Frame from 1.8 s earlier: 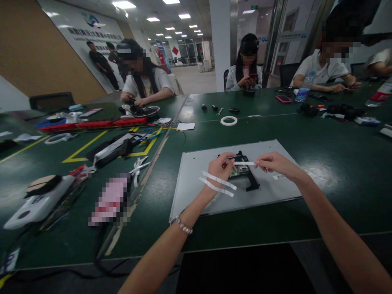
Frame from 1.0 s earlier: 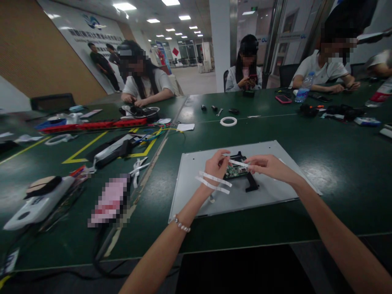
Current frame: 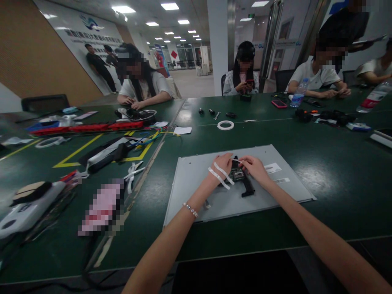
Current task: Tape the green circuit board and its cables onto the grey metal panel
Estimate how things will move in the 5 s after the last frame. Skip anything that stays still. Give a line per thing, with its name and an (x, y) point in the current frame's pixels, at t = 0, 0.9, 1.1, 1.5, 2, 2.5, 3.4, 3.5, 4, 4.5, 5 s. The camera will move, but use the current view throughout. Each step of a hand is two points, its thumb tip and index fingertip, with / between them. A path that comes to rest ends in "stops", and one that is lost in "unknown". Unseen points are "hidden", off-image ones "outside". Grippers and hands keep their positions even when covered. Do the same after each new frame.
white tape strip: (223, 172) (225, 174) (225, 174) (226, 174) (226, 175) (222, 170) (215, 178) (222, 171) (242, 174) (239, 169) (242, 180)
white tape strip: (219, 178) (221, 178) (221, 179) (222, 179) (221, 179) (217, 176) (212, 182) (208, 182) (190, 190) (190, 188) (197, 198)
left hand: (231, 159)/(233, 155) (232, 163)/(234, 161) (232, 163)/(234, 161) (232, 163)/(234, 160) (231, 163)/(234, 160) (229, 156)/(228, 147) (227, 162)/(225, 154) (223, 164)/(223, 155) (208, 182)/(209, 175) (206, 178)/(208, 177) (220, 175)/(226, 168)
right hand: (243, 162)/(239, 161) (247, 165)/(246, 163) (248, 166)/(246, 163) (246, 168)/(250, 164) (253, 171)/(252, 170) (240, 173)/(236, 167) (235, 187)/(229, 187) (239, 182)/(232, 182) (243, 175)/(236, 173) (244, 169)/(242, 168) (260, 179)/(257, 177)

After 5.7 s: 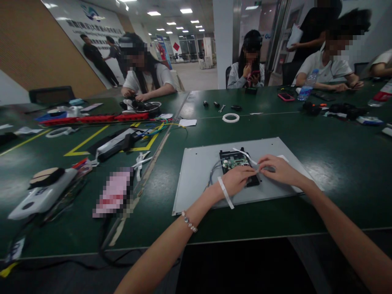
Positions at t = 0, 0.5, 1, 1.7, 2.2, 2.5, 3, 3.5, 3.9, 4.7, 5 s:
white tape strip: (225, 192) (227, 191) (229, 192) (224, 190) (215, 188) (214, 191) (233, 161) (225, 155) (212, 165) (209, 155) (208, 167)
left hand: (248, 178)/(260, 176) (248, 176)/(256, 174) (245, 176)/(246, 177) (245, 178)/(247, 182) (232, 163)/(235, 166) (224, 162)/(226, 163) (213, 176)/(214, 168) (207, 173)/(213, 168) (207, 173)/(211, 166) stops
right hand: (262, 171)/(260, 172) (256, 171)/(257, 175) (263, 169)/(266, 174) (263, 166)/(272, 173) (229, 197)/(228, 186) (231, 197)/(231, 193) (239, 171)/(236, 165) (228, 157)/(222, 155) (221, 166)/(216, 165) (221, 163)/(214, 160) (219, 172)/(216, 174)

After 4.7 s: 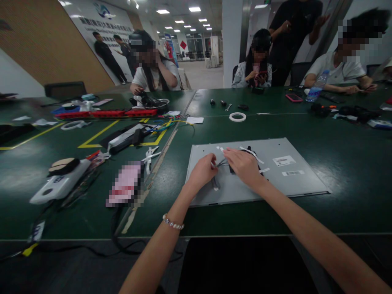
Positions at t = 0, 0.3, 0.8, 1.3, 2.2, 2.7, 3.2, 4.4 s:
white tape strip: (220, 149) (218, 162) (220, 164) (222, 168) stops
left hand: (214, 170)/(217, 163) (215, 168)/(218, 161) (217, 168)/(223, 159) (222, 171)/(223, 160) (223, 175)/(226, 162) (224, 176)/(225, 162) (221, 170)/(219, 155) (211, 166)/(208, 153)
right hand: (230, 159)/(222, 156) (226, 169)/(223, 170) (222, 181)/(221, 174) (222, 201)/(222, 177) unknown

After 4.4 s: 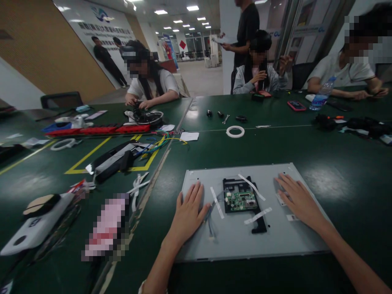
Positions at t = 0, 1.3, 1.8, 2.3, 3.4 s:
grey metal panel: (252, 208) (252, 208) (258, 211) (288, 210) (346, 200)
green circuit board with black bracket and cables: (241, 198) (241, 198) (241, 198) (274, 196) (327, 177)
white tape strip: (252, 185) (252, 185) (252, 185) (287, 187) (345, 177)
white tape strip: (258, 216) (258, 216) (258, 216) (294, 219) (328, 195)
white tape strip: (217, 203) (217, 203) (217, 203) (249, 194) (303, 164)
right hand: (281, 193)/(276, 180) (265, 205)/(256, 190) (274, 204)/(266, 186) (308, 208)/(301, 190) (320, 208)/(340, 195)

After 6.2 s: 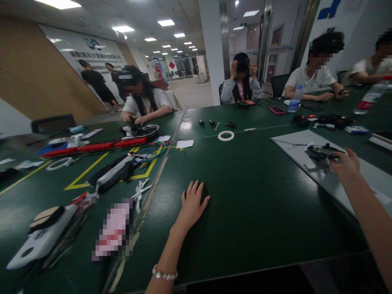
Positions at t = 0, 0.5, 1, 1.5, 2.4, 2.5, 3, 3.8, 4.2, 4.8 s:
green circuit board with black bracket and cables: hidden (323, 150) (303, 154) (277, 159) (245, 192) (245, 192) (244, 193) stops
white tape strip: hidden hidden hidden (284, 143) (237, 172) stops
left hand: (207, 197)/(204, 184) (207, 197)/(204, 184) (208, 197)/(205, 184) (211, 188)/(210, 175) (233, 180)/(234, 181) (232, 180)/(234, 181) (232, 181)/(233, 178) (225, 174)/(229, 174) stops

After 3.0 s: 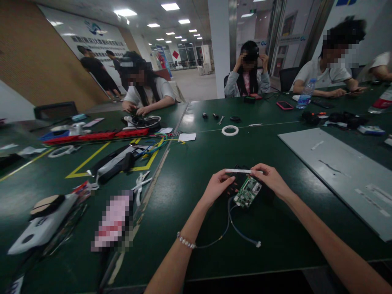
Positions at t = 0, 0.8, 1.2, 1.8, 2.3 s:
left hand: (236, 178)/(237, 175) (228, 171)/(232, 170) (229, 170)/(232, 173) (228, 170)/(231, 173) (231, 171)/(234, 174)
right hand: (252, 173)/(251, 173) (252, 173)/(253, 175) (250, 171)/(252, 175) (251, 172)/(253, 174) (249, 171)/(249, 161)

